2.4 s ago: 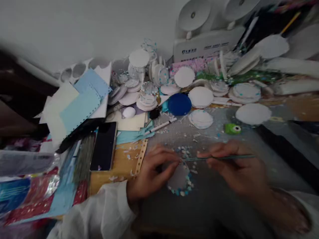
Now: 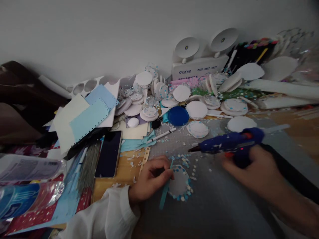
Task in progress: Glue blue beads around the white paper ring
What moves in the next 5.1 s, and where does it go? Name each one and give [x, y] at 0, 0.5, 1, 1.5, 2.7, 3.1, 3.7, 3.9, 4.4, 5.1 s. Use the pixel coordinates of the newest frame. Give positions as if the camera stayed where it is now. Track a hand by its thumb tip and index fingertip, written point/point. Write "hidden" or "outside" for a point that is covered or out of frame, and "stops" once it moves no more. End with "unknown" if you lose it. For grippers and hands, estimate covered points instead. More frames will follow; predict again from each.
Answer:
teal tweezers: [166, 185] [170, 184] [170, 184] [170, 185] [168, 185] [167, 184] [167, 185] [168, 187] [223, 158] [213, 163]
blue hot glue gun: [233, 143] [226, 159] [225, 158] [224, 159] hidden hidden [299, 143] stops
left hand: [176, 169]/[170, 181] [177, 176]/[171, 185] [179, 176]/[172, 187] [178, 176]/[172, 186] [177, 173]/[175, 184] [172, 167]/[175, 178] [168, 164]/[174, 174] [166, 164]/[168, 172] [185, 199]/[182, 161] [191, 207]/[184, 168]
right hand: [225, 155]/[235, 159] [215, 165]/[224, 172] [216, 165]/[226, 173] [215, 165]/[226, 175] unknown

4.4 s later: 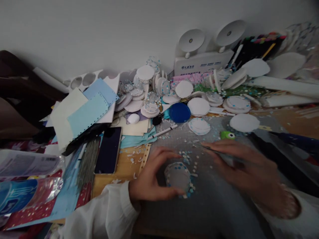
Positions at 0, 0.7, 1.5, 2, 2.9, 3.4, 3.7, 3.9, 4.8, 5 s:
teal tweezers: [227, 155] [215, 160] [209, 159] [206, 158] [205, 162] [215, 156] [221, 169] [220, 172] [210, 161] [209, 161]
left hand: [187, 195]/[183, 158] [192, 203]/[185, 164] [192, 204]/[186, 164] [190, 201]/[187, 164] [187, 197]/[186, 165] [185, 196]/[185, 166] [185, 195]/[185, 167] stops
right hand: [210, 153]/[206, 150] [203, 162]/[206, 164] [199, 160]/[204, 162] [198, 160]/[202, 161] [198, 161]/[200, 163] [204, 157]/[210, 157] [205, 173]/[205, 168] [204, 176]/[203, 171] [201, 161]/[205, 162] [200, 162]/[204, 165]

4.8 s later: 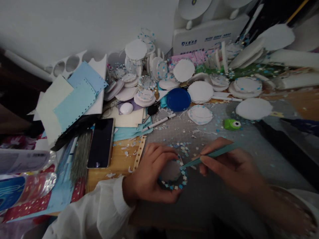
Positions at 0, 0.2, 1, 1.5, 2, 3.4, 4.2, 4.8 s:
teal tweezers: [211, 155] [210, 156] [209, 157] [211, 152] [208, 154] [206, 157] [206, 156] [213, 162]
white paper ring with blue and white beads: [172, 173] [173, 173] [174, 172] [173, 172] [174, 174] [177, 177] [173, 166] [172, 165]
left hand: [179, 189]/[182, 162] [179, 189]/[182, 161] [180, 190]/[184, 161] [179, 188]/[182, 159] [181, 195]/[184, 162] [187, 201]/[186, 163] [173, 167]/[173, 162] [175, 165]/[175, 165]
right hand: [200, 156]/[205, 157] [199, 158]/[203, 160] [198, 158]/[200, 162] [200, 153]/[205, 155] [199, 154]/[202, 158] [197, 159]/[197, 157] [202, 156]/[204, 155] [200, 164]/[203, 165]

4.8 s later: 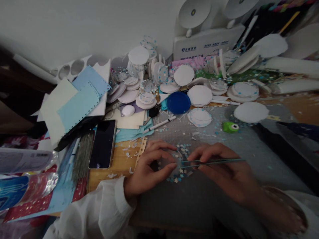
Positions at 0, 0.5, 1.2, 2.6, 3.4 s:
teal tweezers: [212, 163] [211, 162] [220, 144] [233, 147] [214, 168]
white paper ring with blue and white beads: [172, 166] [171, 166] [169, 166] [176, 170] [176, 178]
left hand: [175, 165]/[175, 165] [176, 166]/[177, 167] [175, 167]/[177, 164] [169, 168]/[170, 153] [168, 167]/[179, 166]
right hand: [200, 165]/[203, 165] [201, 164]/[203, 163] [220, 139]/[219, 141] [233, 146]/[224, 144] [204, 172]/[204, 169]

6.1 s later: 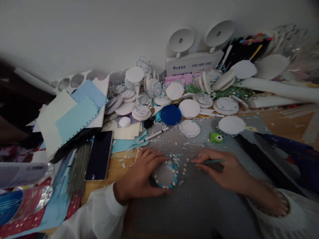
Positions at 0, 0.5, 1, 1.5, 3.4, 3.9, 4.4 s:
teal tweezers: [208, 162] [216, 158] [197, 172] [198, 173] [144, 196] [149, 202] [153, 203]
blue hot glue gun: [294, 146] [294, 146] [294, 146] [294, 146] hidden [215, 149] [215, 159]
left hand: [171, 195]/[170, 160] [164, 175]/[167, 162] [165, 175]/[166, 172] [164, 175]/[167, 175] [154, 171]/[149, 187] [161, 181]/[149, 193] [166, 188]/[148, 196]
right hand: [198, 163]/[199, 164] [201, 160]/[204, 160] [183, 175]/[185, 175] [186, 176]/[188, 174] unknown

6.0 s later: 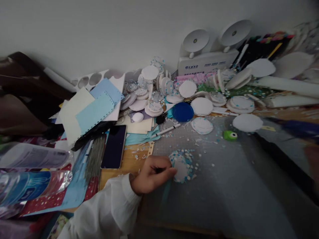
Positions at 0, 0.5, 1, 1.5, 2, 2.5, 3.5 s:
teal tweezers: [168, 183] [169, 185] [171, 187] [194, 184] [213, 147] [207, 154] [203, 153]
white paper ring with blue and white beads: [181, 169] [181, 169] [181, 169] [181, 169] [180, 170] [184, 177] [182, 177]
left hand: [177, 170]/[166, 183] [177, 168]/[174, 182] [175, 165]/[177, 180] [168, 155]/[166, 174] [188, 188]/[183, 159] [190, 194]/[191, 162] [189, 192]/[189, 161]

